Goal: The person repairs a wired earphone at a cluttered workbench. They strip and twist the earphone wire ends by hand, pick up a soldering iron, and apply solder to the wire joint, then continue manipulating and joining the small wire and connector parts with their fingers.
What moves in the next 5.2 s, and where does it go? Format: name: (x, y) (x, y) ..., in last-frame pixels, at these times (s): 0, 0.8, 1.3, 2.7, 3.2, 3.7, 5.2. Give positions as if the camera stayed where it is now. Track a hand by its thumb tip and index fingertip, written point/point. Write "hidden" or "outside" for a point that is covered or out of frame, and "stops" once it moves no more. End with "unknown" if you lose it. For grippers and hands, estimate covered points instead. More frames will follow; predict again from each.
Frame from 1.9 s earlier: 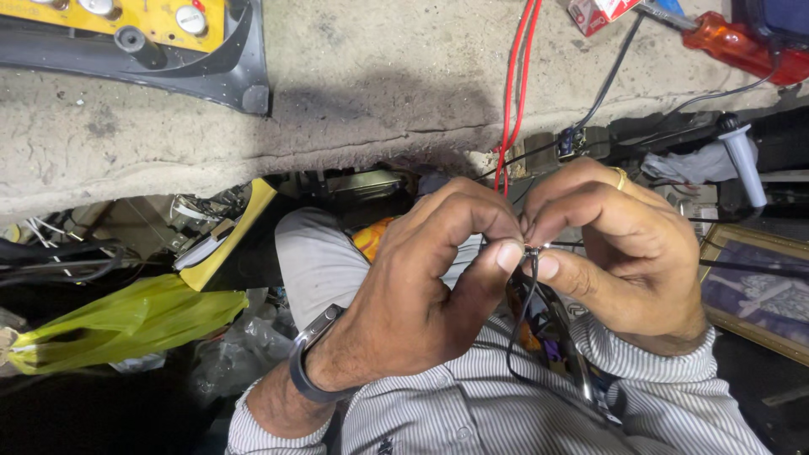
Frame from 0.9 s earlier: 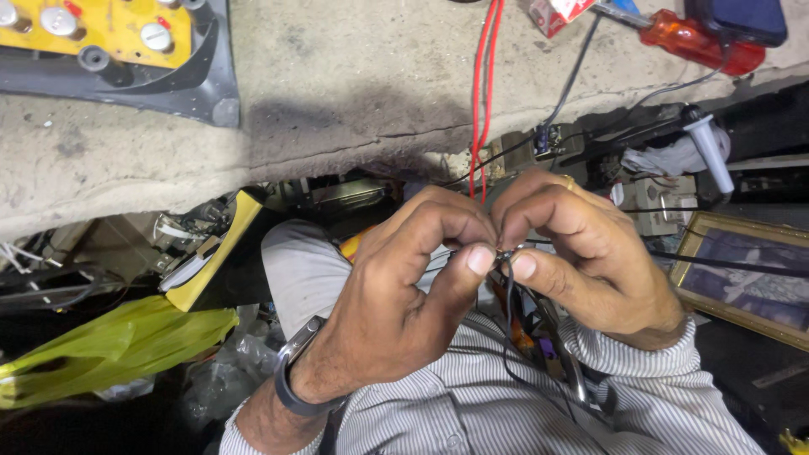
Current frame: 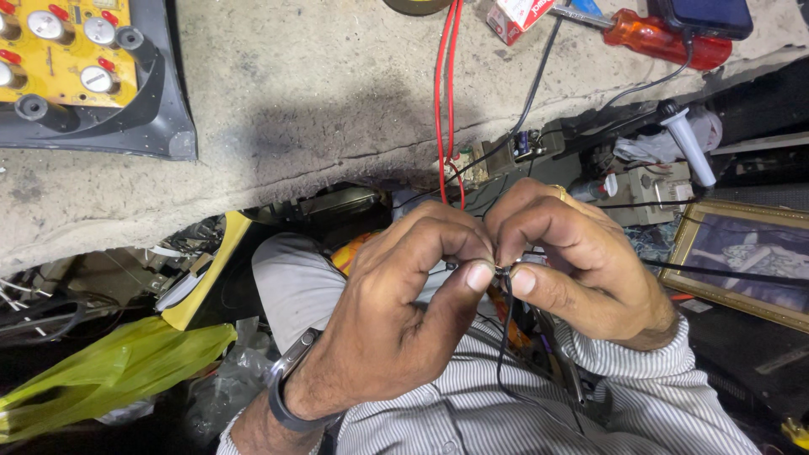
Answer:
black wired earphones: (503, 272) (497, 283) (494, 280) (417, 234) (353, 112) (326, 35) (327, 92)
left hand: (482, 270)/(470, 265) (481, 281)/(465, 275) (475, 279)/(460, 273) (403, 251)/(390, 250) (307, 125)/(306, 123) (306, 22)/(320, 36) (298, 92)/(311, 106)

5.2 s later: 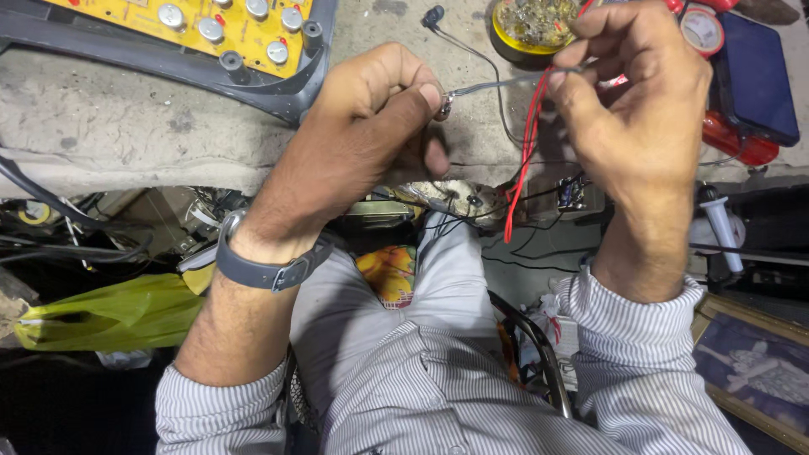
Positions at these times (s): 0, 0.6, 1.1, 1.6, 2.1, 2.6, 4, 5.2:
black wired earphones: (446, 104) (452, 95) (456, 83) (458, 92) (477, 111) (478, 117) (493, 134) (489, 174)
left hand: (431, 97)/(434, 112) (427, 97)/(434, 116) (429, 84)/(438, 105) (437, 84)/(446, 108) (460, 100)/(461, 122) (473, 105)/(471, 127) (480, 144)/(486, 117) (471, 191)/(479, 173)
right hand: (570, 76)/(582, 37) outside (561, 0)/(591, 7) outside (482, 134)/(491, 103) (484, 129)/(495, 111) (501, 136)/(507, 122) (741, 369)/(706, 388)

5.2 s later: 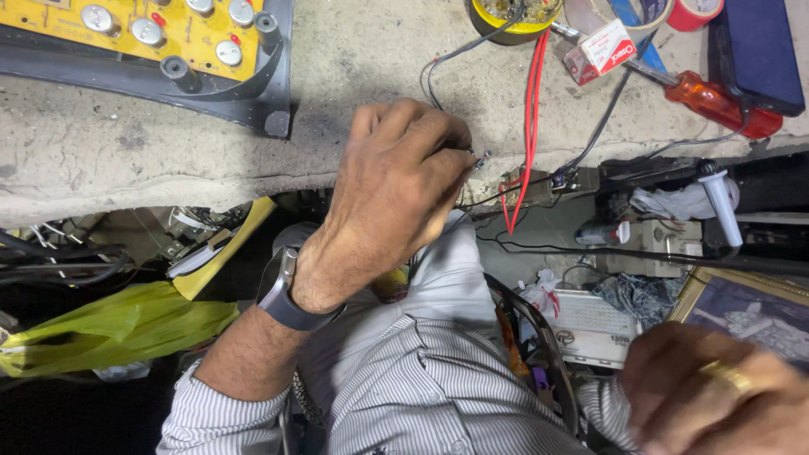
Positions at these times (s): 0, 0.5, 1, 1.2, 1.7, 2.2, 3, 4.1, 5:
black wired earphones: (479, 162) (482, 160) (482, 160) (485, 160) (484, 161) (483, 160) (487, 141) (495, 156) (495, 157)
soldering iron with pale blue handle: (710, 174) (721, 171) (696, 272) (644, 253) (602, 249) (593, 248) (729, 155) hidden (580, 285)
left hand: (461, 181)/(468, 162) (470, 170)/(465, 164) (471, 172)/(463, 165) (471, 174)/(464, 167) (466, 177)/(469, 163) (465, 179)/(466, 166) (472, 156)/(472, 143) (478, 180)/(470, 160) (466, 169)/(469, 156)
right hand: (743, 342)/(708, 363) (788, 193)/(747, 184) (765, 289)/(730, 278) (700, 270)/(676, 251) (657, 273)/(636, 247) (649, 274)/(631, 248) (750, 246)/(735, 189) outside (568, 330)/(588, 300)

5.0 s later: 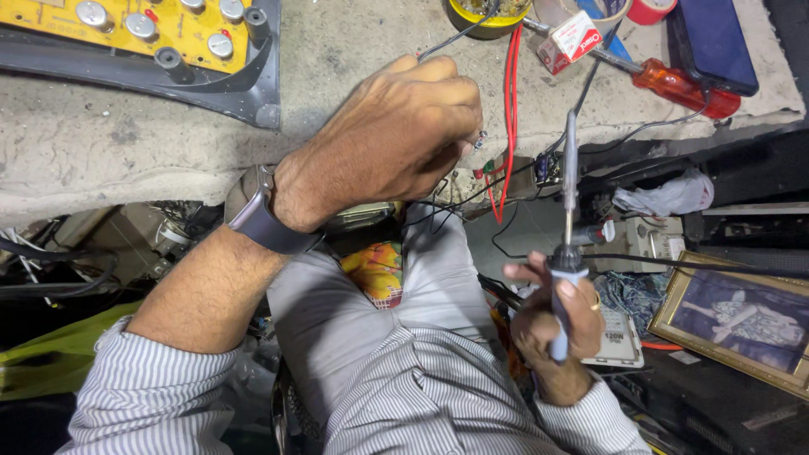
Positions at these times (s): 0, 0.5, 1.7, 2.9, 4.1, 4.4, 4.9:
black wired earphones: (479, 143) (477, 140) (471, 146) (471, 147) (469, 150) stops
soldering iron with pale blue handle: (568, 257) (559, 102) (549, 267) (545, 266) (550, 144) (545, 153) (568, 153)
right hand: (560, 311)/(577, 280) (486, 148)/(548, 129) (559, 310)/(585, 285) (562, 308)/(583, 282) (465, 172)/(544, 168) (463, 171)/(530, 180) (475, 178)/(564, 182)

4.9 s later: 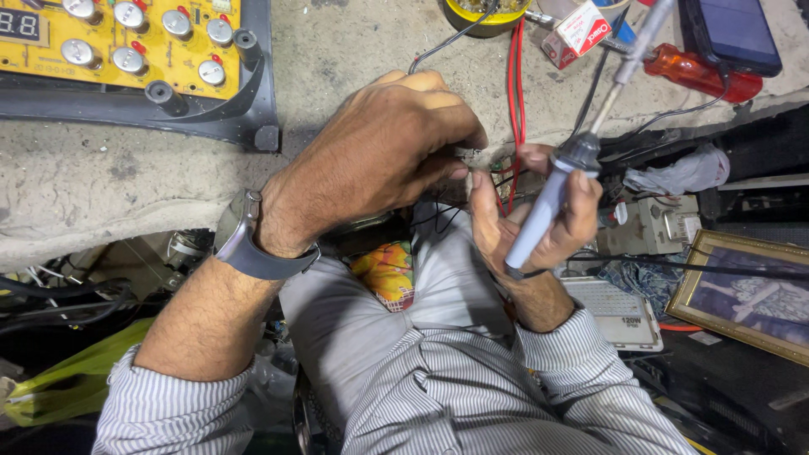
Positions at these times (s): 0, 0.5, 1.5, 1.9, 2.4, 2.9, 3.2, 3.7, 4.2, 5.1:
soldering iron with pale blue handle: (582, 149) (613, 170) (582, 140) (603, 123) (603, 100) (597, 105) (648, 111) (695, 224) (632, 260) (641, 278)
right hand: (484, 178)/(580, 182) (532, 192)/(620, 193) (472, 176)/(579, 163) (477, 176)/(591, 152) (491, 156)/(584, 124) (491, 159)/(576, 124) (520, 165)/(614, 129) (628, 229)/(647, 211) (607, 253)/(618, 239) (605, 266)/(630, 249)

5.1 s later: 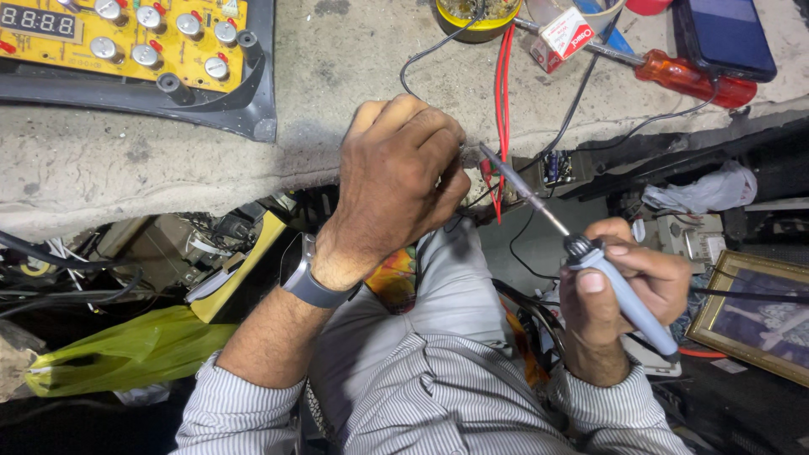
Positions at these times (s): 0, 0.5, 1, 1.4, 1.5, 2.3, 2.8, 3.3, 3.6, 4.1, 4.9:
black wired earphones: (463, 149) (462, 150) (462, 153) (458, 154) (457, 153) (461, 147) (463, 146) (493, 170) (484, 174) (490, 168) (494, 169)
soldering iron with pale blue handle: (578, 248) (596, 255) (621, 362) outside outside (752, 197) (689, 145) stops
left hand: (460, 172)/(456, 148) (460, 171)/(454, 151) (458, 173)/(450, 160) (450, 178)/(444, 165) (448, 175)/(441, 165) (456, 169)/(447, 160) (448, 176)/(452, 158) (469, 213)/(478, 191) (470, 213)/(468, 191) (469, 179)/(456, 150) (472, 173)/(457, 137)
right hand: (598, 268)/(625, 252) (626, 275)/(632, 254) (695, 394)/(650, 366) outside outside outside/(787, 227) (687, 174)/(666, 177) (532, 168)/(519, 179) (506, 162)/(494, 171) (514, 162)/(501, 169) (518, 161)/(510, 168)

